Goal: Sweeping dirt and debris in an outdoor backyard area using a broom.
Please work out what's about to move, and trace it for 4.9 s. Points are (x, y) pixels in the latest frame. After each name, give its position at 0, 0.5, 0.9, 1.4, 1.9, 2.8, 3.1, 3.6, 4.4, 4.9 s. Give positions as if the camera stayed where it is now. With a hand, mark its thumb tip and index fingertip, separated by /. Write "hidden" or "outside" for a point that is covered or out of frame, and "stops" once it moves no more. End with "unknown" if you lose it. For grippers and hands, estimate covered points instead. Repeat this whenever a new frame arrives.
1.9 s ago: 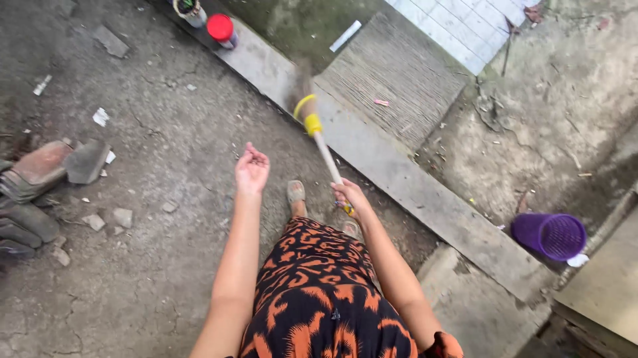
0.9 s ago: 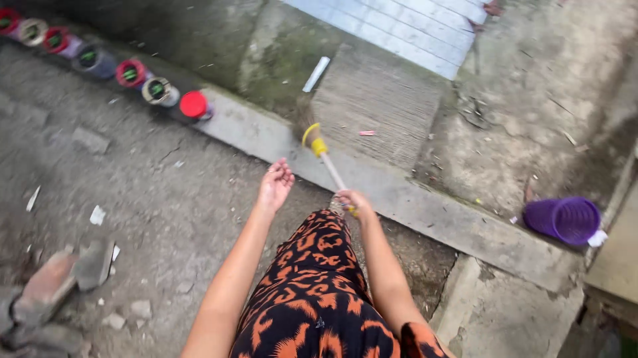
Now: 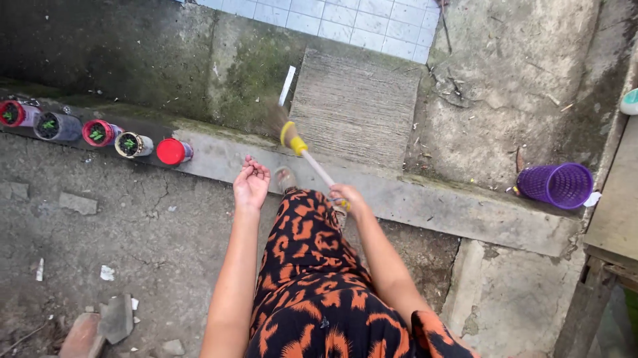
stick broom with yellow collar: (299, 147) (383, 118) (273, 94) (411, 97) (365, 77) (378, 52) (450, 48) (382, 7) outside outside
left hand: (250, 166)/(246, 157) (201, 118)/(198, 108) (208, 93)/(209, 84) (238, 71)/(239, 64) (342, 47)/(342, 44) outside outside outside outside outside
right hand: (332, 187)/(329, 188) (351, 164)/(351, 168) (303, 133)/(303, 134) (374, 142)/(380, 140) (381, 116)/(379, 114) (390, 87)/(388, 89) (417, 79)/(421, 83) (391, 40)/(390, 42) outside outside

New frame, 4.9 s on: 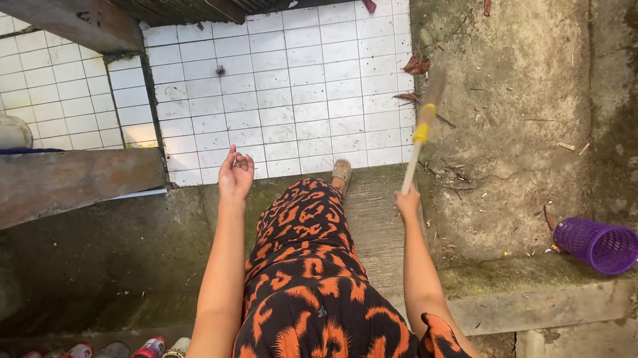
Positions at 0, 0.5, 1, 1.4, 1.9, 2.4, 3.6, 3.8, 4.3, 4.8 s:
stick broom with yellow collar: (421, 134) (375, 126) (431, 67) (215, 88) (273, 75) (304, 32) (378, 2) (440, 16) (427, 11) (399, 3)
left hand: (232, 152)/(232, 144) (274, 95)/(275, 89) (254, 109)/(255, 103) (191, 112)/(191, 106) (125, 108)/(125, 102) (158, 59)/(159, 54) outside outside outside outside
right hand: (396, 189)/(401, 184) (400, 163)/(400, 159) (409, 130)/(416, 124) (256, 129)/(256, 119) (304, 106)/(308, 103) (306, 91)/(311, 91) (406, 48)/(406, 47) (439, 57)/(440, 58) (370, 46)/(388, 57) outside

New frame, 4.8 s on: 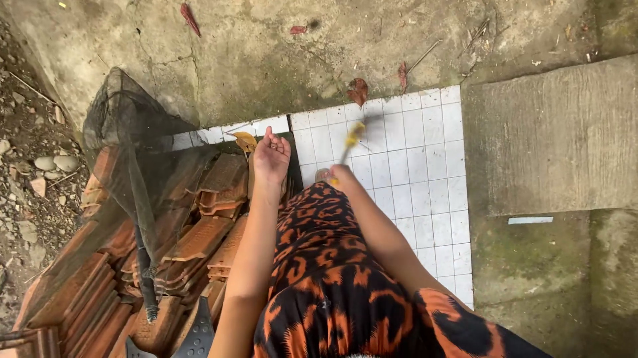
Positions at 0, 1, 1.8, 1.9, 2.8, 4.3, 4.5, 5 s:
stick broom with yellow collar: (351, 141) (340, 94) (406, 79) (434, 95) (459, 137) (293, 159) (286, 135) (253, 148)
left hand: (266, 136)/(270, 126) (285, 120)/(290, 112) (336, 111)/(340, 104) (342, 113)/(346, 106) (356, 122)/(359, 114) (222, 189)/(223, 178) (209, 179)/(208, 170) (191, 181)/(190, 172)
right hand: (333, 170)/(336, 170) (349, 155)/(355, 146) (405, 158)/(413, 150) (419, 177)/(429, 167) (432, 173)/(439, 168) (314, 203)/(318, 189) (309, 198)/(318, 180) (287, 188)/(289, 180)

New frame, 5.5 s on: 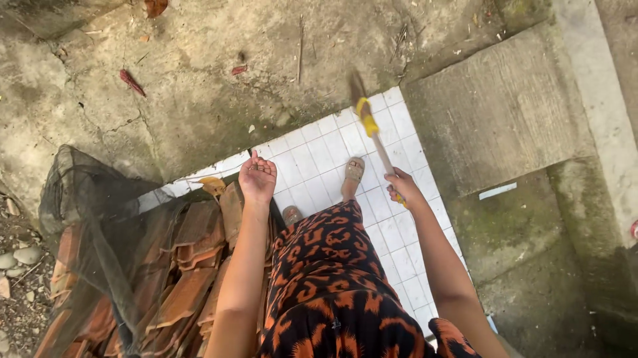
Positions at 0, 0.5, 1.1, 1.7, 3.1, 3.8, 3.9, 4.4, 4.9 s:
stick broom with yellow collar: (370, 125) (384, 86) (395, 60) (418, 47) (445, 34) (477, 9) outside outside outside
left hand: (249, 160)/(253, 152) (310, 109)/(313, 101) (330, 28)/(336, 22) outside outside outside outside outside outside
right hand: (380, 182)/(379, 170) (397, 141)/(402, 131) (393, 94)/(398, 90) (402, 79)/(404, 79) (433, 63)/(435, 65) (466, 47)/(464, 47) (490, 36)/(484, 36) (518, 12)/(515, 14) (505, 24)/(505, 25)

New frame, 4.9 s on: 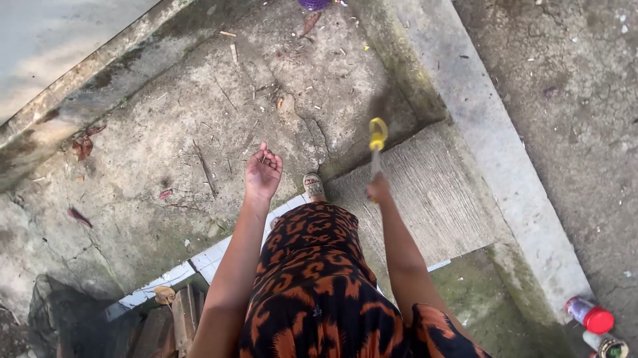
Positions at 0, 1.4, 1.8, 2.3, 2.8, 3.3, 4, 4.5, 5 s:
stick broom with yellow collar: (377, 144) (359, 71) (324, 74) (324, 55) outside (359, 11) (270, 57) (197, 138) (257, 117)
left hand: (261, 150)/(263, 144) (199, 117)/(201, 112) (240, 82)/(240, 78) (259, 75)/(252, 68) (256, 85)/(252, 79) (243, 84)/(237, 78) (211, 138)/(205, 131) (164, 177)/(159, 172) (138, 203)/(134, 198)
right hand: (366, 182)/(371, 177) (360, 129)/(368, 114) (373, 120)/(375, 104) (371, 92)/(370, 81) (379, 23)/(376, 21) (392, 52)/(393, 51) (307, 107)/(310, 96) (236, 163)/(237, 156) (260, 163)/(263, 161)

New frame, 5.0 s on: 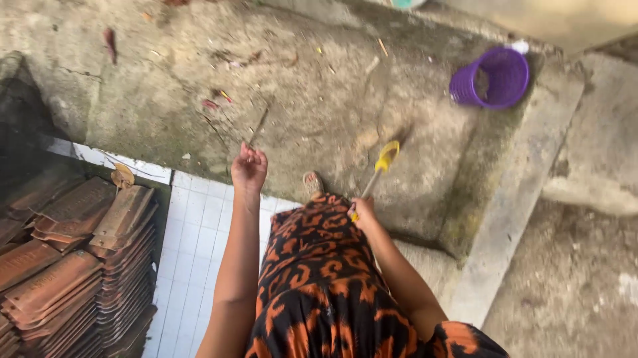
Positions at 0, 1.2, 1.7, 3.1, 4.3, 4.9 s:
stick broom with yellow collar: (383, 163) (329, 106) (448, 93) (362, 53) (270, 73) (297, 55)
left hand: (248, 148)/(245, 139) (267, 118)/(265, 109) (268, 122)/(265, 116) (266, 98)/(260, 93) (175, 136)/(169, 131) (166, 127)/(161, 123)
right hand: (350, 194)/(352, 195) (364, 174)/(362, 164) (429, 128)/(431, 126) (373, 110)/(377, 103) (274, 101)/(280, 100) (287, 88)/(290, 89)

